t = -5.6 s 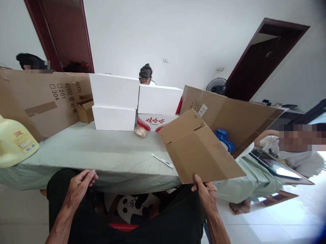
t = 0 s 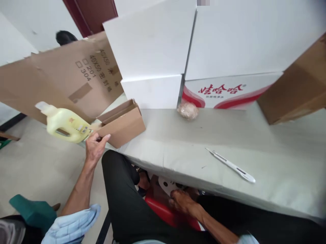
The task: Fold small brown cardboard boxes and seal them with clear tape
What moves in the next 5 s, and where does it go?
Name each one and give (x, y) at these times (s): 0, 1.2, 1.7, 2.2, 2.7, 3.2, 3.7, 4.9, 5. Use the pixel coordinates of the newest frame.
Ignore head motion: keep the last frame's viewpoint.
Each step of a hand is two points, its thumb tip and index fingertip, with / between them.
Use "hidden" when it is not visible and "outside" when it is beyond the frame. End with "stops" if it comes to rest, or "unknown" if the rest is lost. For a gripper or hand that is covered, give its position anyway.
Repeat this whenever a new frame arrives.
small brown cardboard box: (121, 125) (159, 153) (163, 148) (174, 161) (166, 159) (167, 160) (164, 163) stops
white utility knife: (232, 166) (232, 166) (232, 166) (231, 164) (230, 161) (223, 165) (186, 175) (183, 175) (181, 174)
left hand: (110, 135)/(107, 136) (130, 161)/(115, 135) (142, 170)/(133, 134) (146, 175)/(144, 155) (143, 175)/(132, 142) (143, 177)/(132, 156) (142, 181)/(134, 165) (141, 183)/(135, 170) (141, 182)/(134, 169)
right hand: (164, 198)/(165, 195) (184, 165)/(204, 131) (184, 156)/(187, 133) (205, 152)/(194, 161) (230, 162)/(234, 165) (226, 171)/(217, 164) (196, 182)/(192, 171) (193, 178)/(197, 181) (194, 175)/(196, 182)

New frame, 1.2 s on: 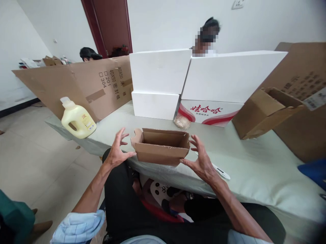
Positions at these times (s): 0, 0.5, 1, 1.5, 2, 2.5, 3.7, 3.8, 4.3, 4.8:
small brown cardboard box: (161, 146) (163, 144) (172, 154) (168, 149) (168, 150) (166, 152) stops
white utility knife: (221, 171) (221, 171) (216, 167) (211, 163) (205, 152) (182, 156) (181, 153) (180, 152) (196, 149) (212, 162)
left hand: (136, 153)/(127, 130) (146, 161)/(141, 132) (147, 166)/(152, 143) (148, 162)/(142, 135) (148, 163)/(141, 145) (147, 167)/(142, 153) (145, 168)/(142, 156) stops
right hand: (179, 157)/(194, 133) (179, 150)/(181, 136) (194, 148)/(186, 157) (212, 163)/(214, 166) (206, 155)/(201, 154) (188, 159)/(186, 157) (187, 153)/(189, 159) (187, 152)/(188, 160) (203, 147)/(201, 154) (212, 160)/(210, 160)

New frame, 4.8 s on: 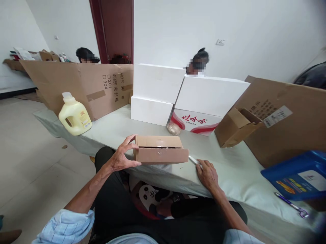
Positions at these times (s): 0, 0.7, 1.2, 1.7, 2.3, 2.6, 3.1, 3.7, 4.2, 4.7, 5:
small brown cardboard box: (160, 150) (156, 150) (156, 150) (157, 150) (157, 150) (157, 151) (157, 150) (156, 148) (154, 148) (154, 149) (157, 150)
white utility knife: (197, 163) (213, 171) stops
left hand: (140, 163)/(139, 151) (141, 147)/(141, 133) (158, 144)/(158, 144) (158, 140)/(158, 144) (155, 139)/(155, 144) (153, 138)/(154, 143) (154, 139)/(156, 140) (146, 133)/(150, 132) (144, 135)/(149, 131) (144, 146)/(145, 142) (133, 149)/(136, 136)
right hand: (198, 161)/(196, 161) (172, 148)/(171, 147) (170, 144)/(166, 145) (170, 145)/(166, 146) (170, 145)/(166, 146) (170, 144)/(167, 147) (170, 144)/(166, 147) (170, 148)/(170, 155) (167, 157)/(160, 158) (170, 159)/(166, 163) (176, 157)/(174, 151)

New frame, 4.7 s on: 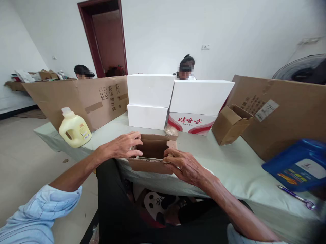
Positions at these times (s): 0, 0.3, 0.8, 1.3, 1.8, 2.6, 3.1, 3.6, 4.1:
small brown cardboard box: (152, 154) (155, 154) (158, 152) (160, 152) (170, 161) (156, 149) (155, 159) (201, 152) (240, 146)
left hand: (142, 152)/(143, 147) (132, 155)/(135, 143) (136, 158)/(132, 143) (143, 162)/(136, 138) (151, 182)/(145, 159) (140, 152)/(140, 142) (134, 145)/(133, 137) (145, 150)/(142, 144) (145, 160)/(141, 157)
right hand: (167, 162)/(164, 166) (173, 159)/(171, 153) (180, 156)/(181, 152) (180, 155)/(184, 157) (189, 168)/(195, 156) (174, 157)/(180, 143) (184, 168)/(178, 163) unknown

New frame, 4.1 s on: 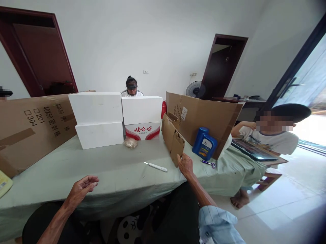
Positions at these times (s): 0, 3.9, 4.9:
small brown cardboard box: (173, 140) (166, 129) (166, 129)
left hand: (99, 182)/(97, 180) (122, 184)/(126, 183) (69, 155)/(70, 149)
right hand: (178, 154)/(177, 159) (156, 170)/(158, 171) unknown

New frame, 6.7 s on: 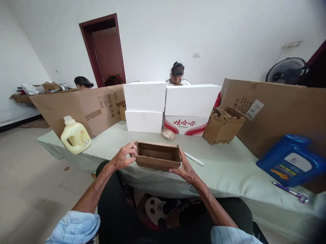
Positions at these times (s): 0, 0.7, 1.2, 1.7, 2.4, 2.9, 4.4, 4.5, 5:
small brown cardboard box: (158, 156) (157, 160) (156, 155) (158, 153) (163, 153) (164, 160) (153, 156) stops
left hand: (135, 157)/(135, 159) (130, 163)/(138, 155) (135, 158)/(139, 155) (141, 137)/(142, 133) (132, 156)/(142, 138) (140, 164)/(151, 152) (147, 167)/(146, 145) (147, 166)/(146, 145) (146, 159)/(146, 147)
right hand: (169, 167)/(178, 144) (168, 174)/(175, 149) (167, 166)/(175, 141) (170, 139)/(167, 141) (178, 140)/(173, 143) (178, 145)/(172, 149) (157, 153)/(157, 149) (157, 149)/(157, 149) (160, 154)/(155, 156)

